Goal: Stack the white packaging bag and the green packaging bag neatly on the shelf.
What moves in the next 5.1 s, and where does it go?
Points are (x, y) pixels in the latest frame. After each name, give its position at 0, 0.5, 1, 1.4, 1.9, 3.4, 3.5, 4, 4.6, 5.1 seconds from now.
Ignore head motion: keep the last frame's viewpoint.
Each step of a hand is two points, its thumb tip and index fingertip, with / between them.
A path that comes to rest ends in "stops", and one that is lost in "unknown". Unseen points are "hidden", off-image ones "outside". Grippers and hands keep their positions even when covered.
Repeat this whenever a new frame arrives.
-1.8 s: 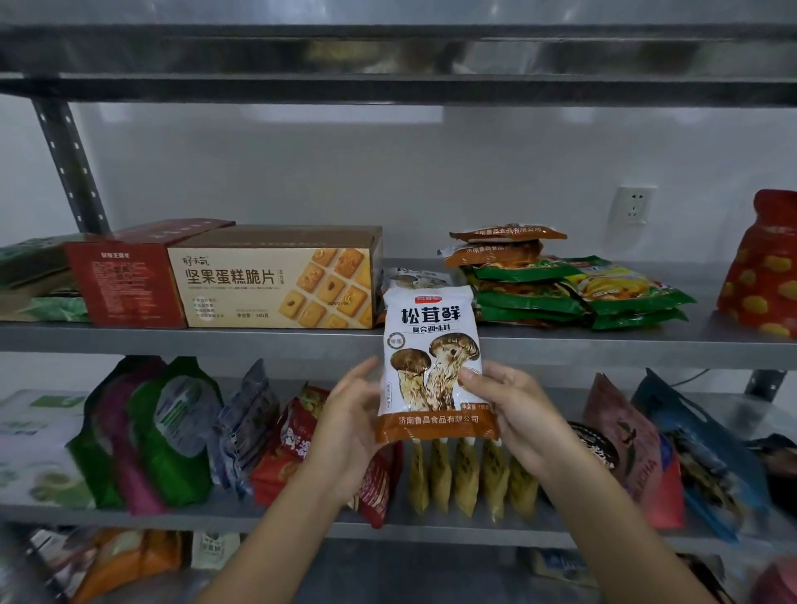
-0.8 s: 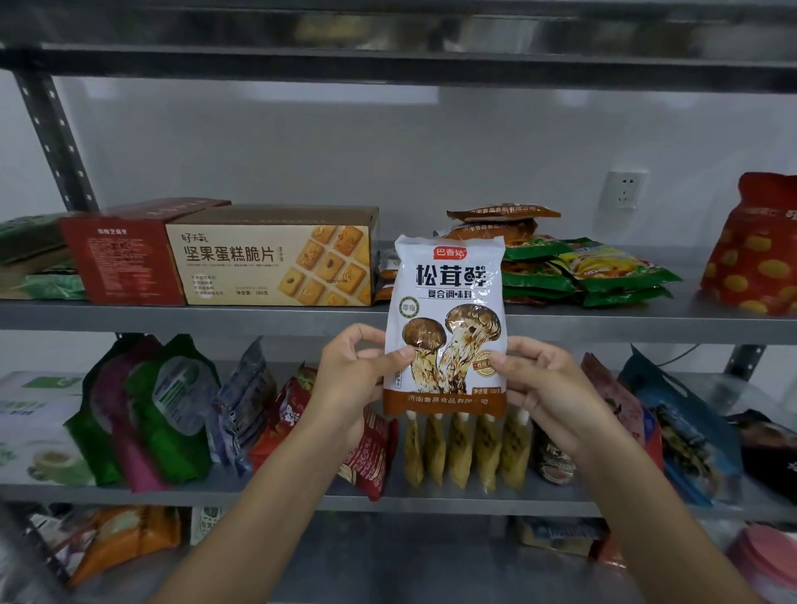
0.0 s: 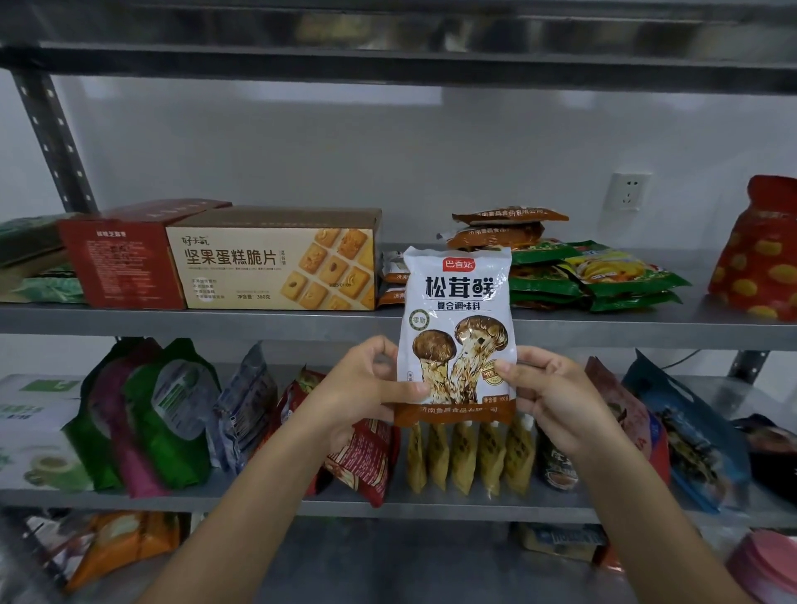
white mushroom seasoning pouch: (456, 335) (456, 337) (438, 324) (442, 330) (440, 335) (459, 344) (468, 340) (435, 292) (501, 207) (519, 196)
left hand: (432, 386)/(412, 365) (428, 378)/(407, 362) (453, 364)/(435, 340) (424, 328)/(441, 323) (399, 311)/(432, 335) (408, 312)/(437, 345) (432, 330)/(421, 335) (443, 323)/(450, 308) (466, 222)/(464, 235) (457, 298)/(434, 266)
right hand: (494, 366)/(485, 356) (492, 369)/(486, 361) (473, 358)/(476, 348) (447, 367)/(433, 356) (485, 351)/(468, 350) (522, 324)/(486, 349) (534, 319)/(504, 356) (472, 327)/(473, 294) (514, 225)/(540, 193) (536, 178)/(551, 191)

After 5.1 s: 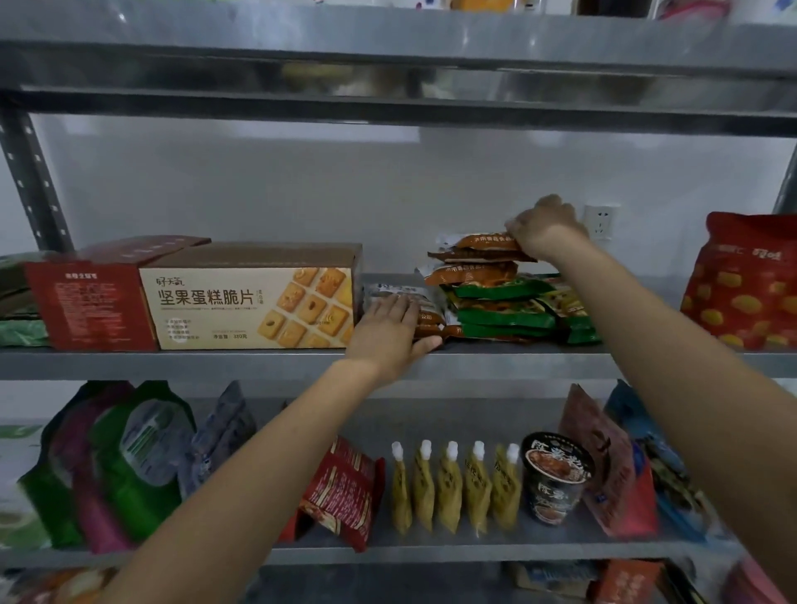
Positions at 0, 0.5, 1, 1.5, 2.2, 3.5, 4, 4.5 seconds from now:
white mushroom seasoning pouch: (408, 308) (406, 308) (411, 328) (412, 371) (433, 376) (413, 383) (435, 383) (440, 383)
left hand: (436, 333)/(414, 300) (430, 330)/(414, 294) (394, 360)/(415, 337) (378, 375)/(375, 379) (397, 395)/(396, 392) (393, 390)/(405, 381) (426, 431)/(417, 407) (432, 435)/(424, 405)
right hand: (509, 215)/(524, 226) (460, 228)/(462, 210) (451, 324)/(443, 369) (432, 381)/(428, 379) (452, 410)/(441, 390) (436, 423)/(463, 361) (466, 422)/(462, 405) (472, 463)/(457, 420)

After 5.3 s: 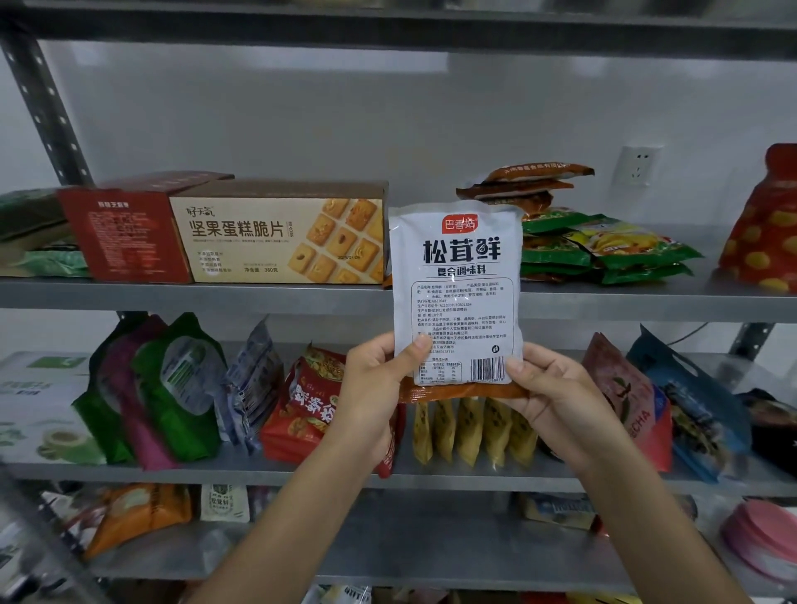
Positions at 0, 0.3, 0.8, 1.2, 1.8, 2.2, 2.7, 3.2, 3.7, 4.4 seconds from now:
white mushroom seasoning pouch: (458, 303) (460, 303) (457, 308) (453, 307) (456, 289) (439, 283) (460, 296) (465, 294) (506, 164) (510, 159)
white mushroom seasoning pouch: (395, 271) (395, 271) (395, 271) (395, 271) (395, 271) (395, 271) hidden hidden hidden (439, 260)
left hand: (427, 340)/(434, 328) (429, 342)/(437, 331) (429, 343)/(428, 333) (423, 343)/(422, 335) (472, 331)/(445, 297) (503, 341)/(462, 296) (441, 317)/(447, 302) (445, 310)/(450, 294) (455, 223)/(463, 233) (459, 294)/(440, 248)
right hand: (509, 363)/(481, 339) (512, 366)/(485, 342) (502, 367)/(481, 344) (498, 369)/(474, 344) (476, 368)/(478, 334) (455, 376)/(458, 338) (502, 346)/(486, 330) (501, 339)/(496, 333) (540, 195)/(546, 188) (504, 126)/(507, 131)

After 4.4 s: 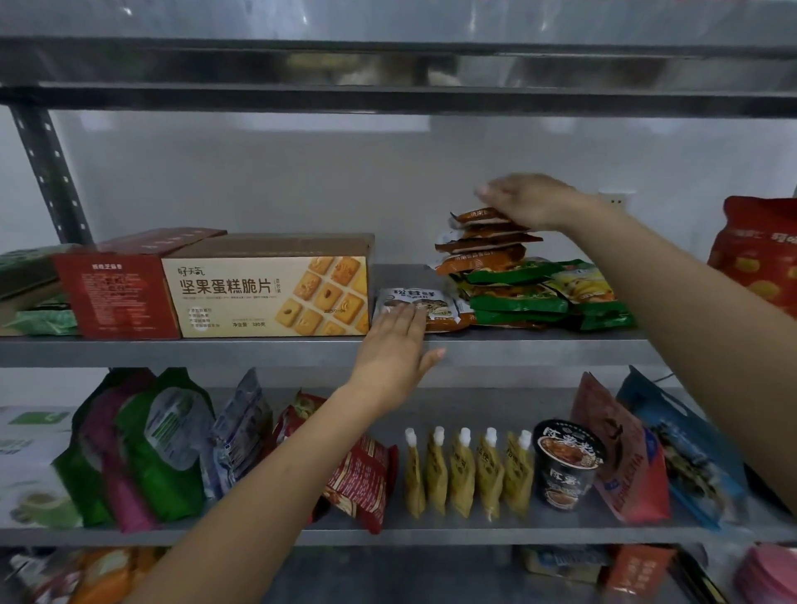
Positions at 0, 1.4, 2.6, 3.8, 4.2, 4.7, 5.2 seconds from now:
white mushroom seasoning pouch: (423, 309) (433, 380) (446, 375) (426, 351) (414, 349) (419, 377) (442, 381)
left hand: (442, 343)/(423, 298) (400, 398)/(400, 398) (428, 432)/(423, 410) (408, 392)/(399, 383) (434, 376)/(422, 355) (418, 402)/(423, 377) (443, 433)/(435, 396)
right hand: (477, 188)/(481, 189) (458, 406)/(451, 382) (466, 420)/(460, 392) (479, 408)/(452, 395) (437, 448)/(449, 393) (475, 411)/(458, 399) (489, 401)/(469, 397)

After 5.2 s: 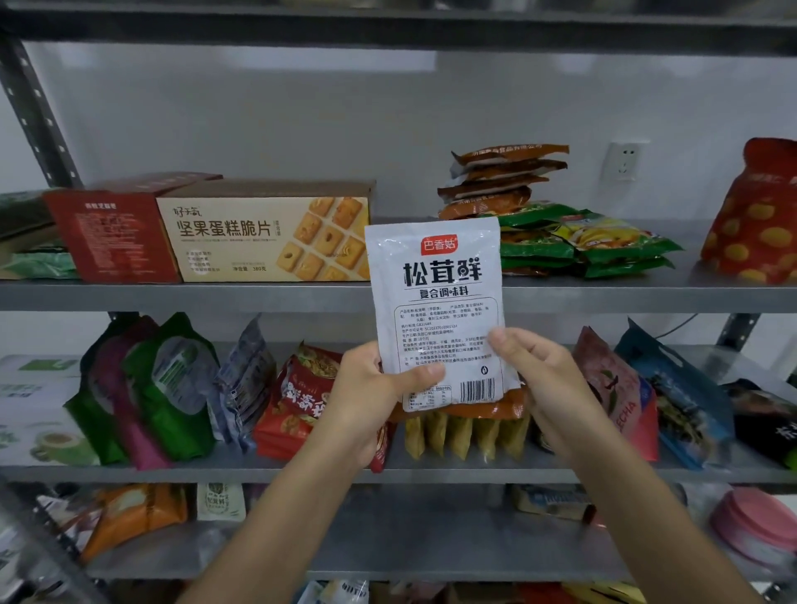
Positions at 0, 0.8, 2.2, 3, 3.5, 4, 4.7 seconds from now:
white mushroom seasoning pouch: (445, 318) (443, 304) (426, 290) (428, 293) (420, 298) (405, 266) (396, 249)
left hand: (444, 369)/(437, 335) (448, 348)/(440, 322) (488, 336)/(445, 313) (418, 325)/(414, 314) (370, 243)/(367, 275) (356, 222)/(342, 187) (357, 222)/(340, 192)
right hand: (491, 337)/(470, 336) (480, 373)/(460, 351) (490, 323)/(444, 326) (442, 345)/(474, 289) (459, 355)/(425, 302) (432, 281)/(404, 244) (392, 243)/(404, 211)

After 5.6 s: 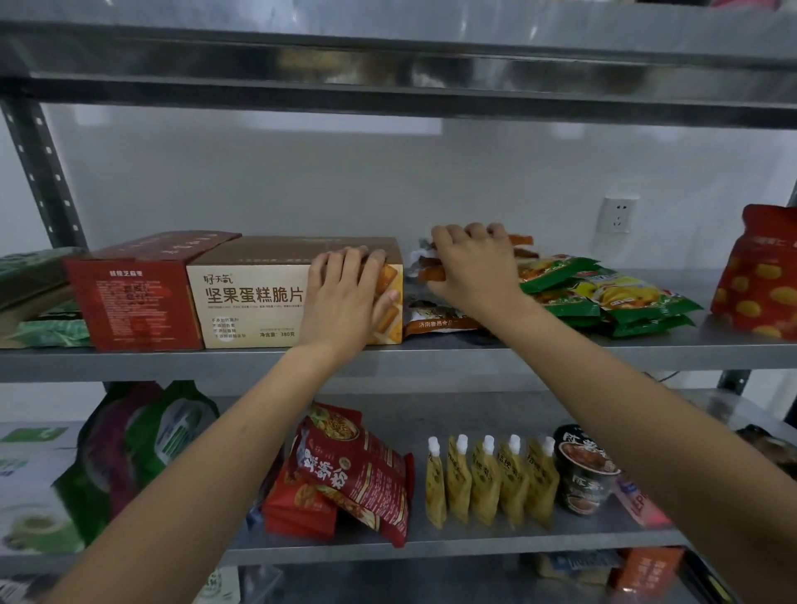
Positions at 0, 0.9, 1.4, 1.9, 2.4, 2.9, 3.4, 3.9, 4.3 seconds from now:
white mushroom seasoning pouch: (479, 243) (487, 287) stops
green and yellow chicken seasoning pouch: (548, 270) (541, 276) (607, 262) (535, 320) (529, 364) (553, 375) (566, 392) (553, 392) (546, 400)
left hand: (389, 286)/(368, 257) (401, 292)/(369, 258) (403, 293)/(373, 252) (482, 289)/(481, 304) (506, 344)/(504, 339) (530, 392)/(520, 386) (549, 450)/(536, 421) (534, 459)/(513, 420) (576, 416)/(545, 388)
right hand: (429, 275)/(443, 242) (546, 263)/(587, 279) (617, 251)/(623, 251) (540, 375)/(545, 328) (543, 429)/(526, 402) (596, 427)/(576, 415) (607, 431)/(596, 432) (626, 466)/(568, 423) (578, 456)/(577, 422)

